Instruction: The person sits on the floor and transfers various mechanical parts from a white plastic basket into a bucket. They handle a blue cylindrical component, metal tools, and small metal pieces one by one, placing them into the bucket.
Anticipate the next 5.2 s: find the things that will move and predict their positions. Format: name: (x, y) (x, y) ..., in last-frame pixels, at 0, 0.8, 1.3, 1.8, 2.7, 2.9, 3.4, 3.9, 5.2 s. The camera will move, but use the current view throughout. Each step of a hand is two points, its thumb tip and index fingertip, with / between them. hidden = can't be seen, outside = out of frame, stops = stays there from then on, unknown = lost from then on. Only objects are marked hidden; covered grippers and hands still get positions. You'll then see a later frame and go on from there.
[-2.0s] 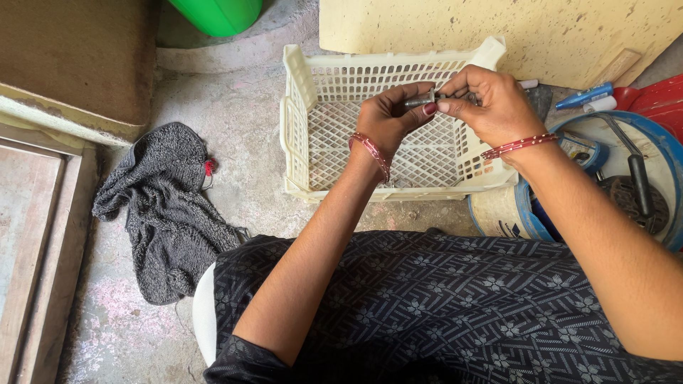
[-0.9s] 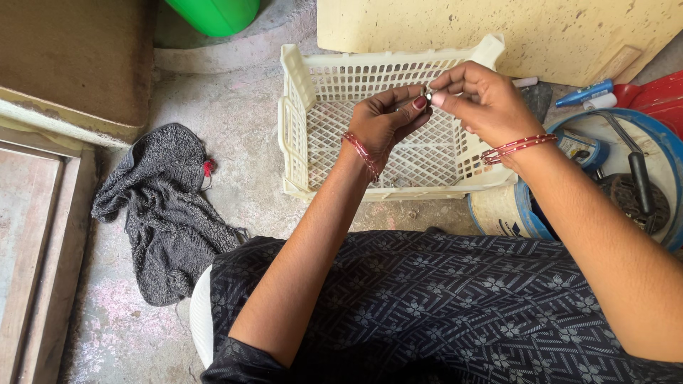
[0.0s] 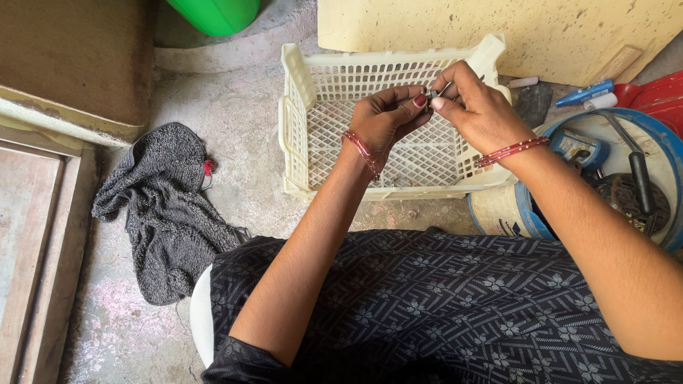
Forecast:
right hand: (434, 104)/(440, 89) (429, 108)/(434, 89) (435, 86)/(442, 112) (429, 100)/(437, 91) (427, 101)/(434, 93) (433, 93)/(442, 103) (436, 89)/(428, 105) (423, 109)/(436, 96) (438, 109)/(442, 92)

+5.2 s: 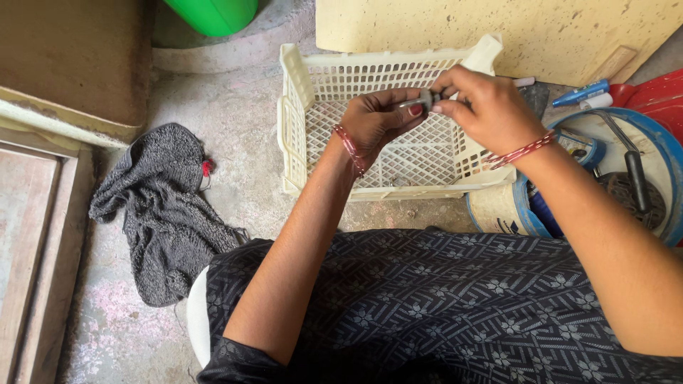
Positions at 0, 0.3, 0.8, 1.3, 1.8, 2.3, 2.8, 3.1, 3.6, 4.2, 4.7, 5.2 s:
metal bolt with washer: (424, 100) (466, 92) (634, 138) (581, 188) hidden hidden hidden hidden hidden hidden hidden hidden
small shiny metal pieces: hidden hidden hidden (399, 184) (399, 184) (399, 184) (399, 184) (399, 184) (397, 195) (408, 156) (585, 173) hidden
left hand: (412, 110)/(419, 94) (452, 111)/(458, 86) (610, 142)/(622, 129) (572, 191)/(579, 180) (550, 178)/(553, 166) (524, 138)/(531, 129) (376, 154)/(381, 148) (387, 175)/(382, 164) (380, 168)/(378, 162) (374, 164)/(375, 159) stops
right hand: (436, 110)/(440, 92) (475, 104)/(471, 91) (652, 152)/(644, 141) (595, 192)/(591, 184) (588, 191)/(581, 176) (570, 160)/(564, 146) (422, 155)/(415, 152) (421, 184)/(396, 175) (412, 198)/(402, 195) (410, 163)/(411, 157) (582, 171)/(594, 166) (547, 236)/(572, 206)

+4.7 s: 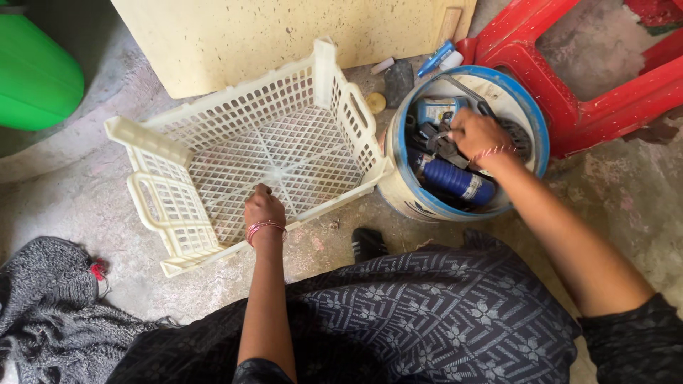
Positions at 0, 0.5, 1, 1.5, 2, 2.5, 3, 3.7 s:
blue ribbed cylinder with metal band: (461, 182) (446, 178) (501, 135) (479, 150) (522, 163) (558, 144) (530, 117) (286, 83)
short blue cylinder with metal insert: (420, 163) (420, 163) (420, 163) (420, 163) (458, 157) (510, 148) (646, 42) hidden
left hand: (268, 197)/(268, 193) (267, 196)/(267, 192) (272, 197)/(274, 195) (268, 195)/(271, 192) (456, 183)/(464, 171) (456, 185)/(463, 145) (408, 132)/(392, 79) (254, 199)/(212, 155)
right hand: (447, 133)/(455, 124) (450, 199)/(458, 164) (492, 163)/(494, 122) (471, 167)/(484, 130) (506, 166)/(542, 131) (541, 145)/(584, 115) (513, 121)/(552, 88) (295, 131)/(279, 36)

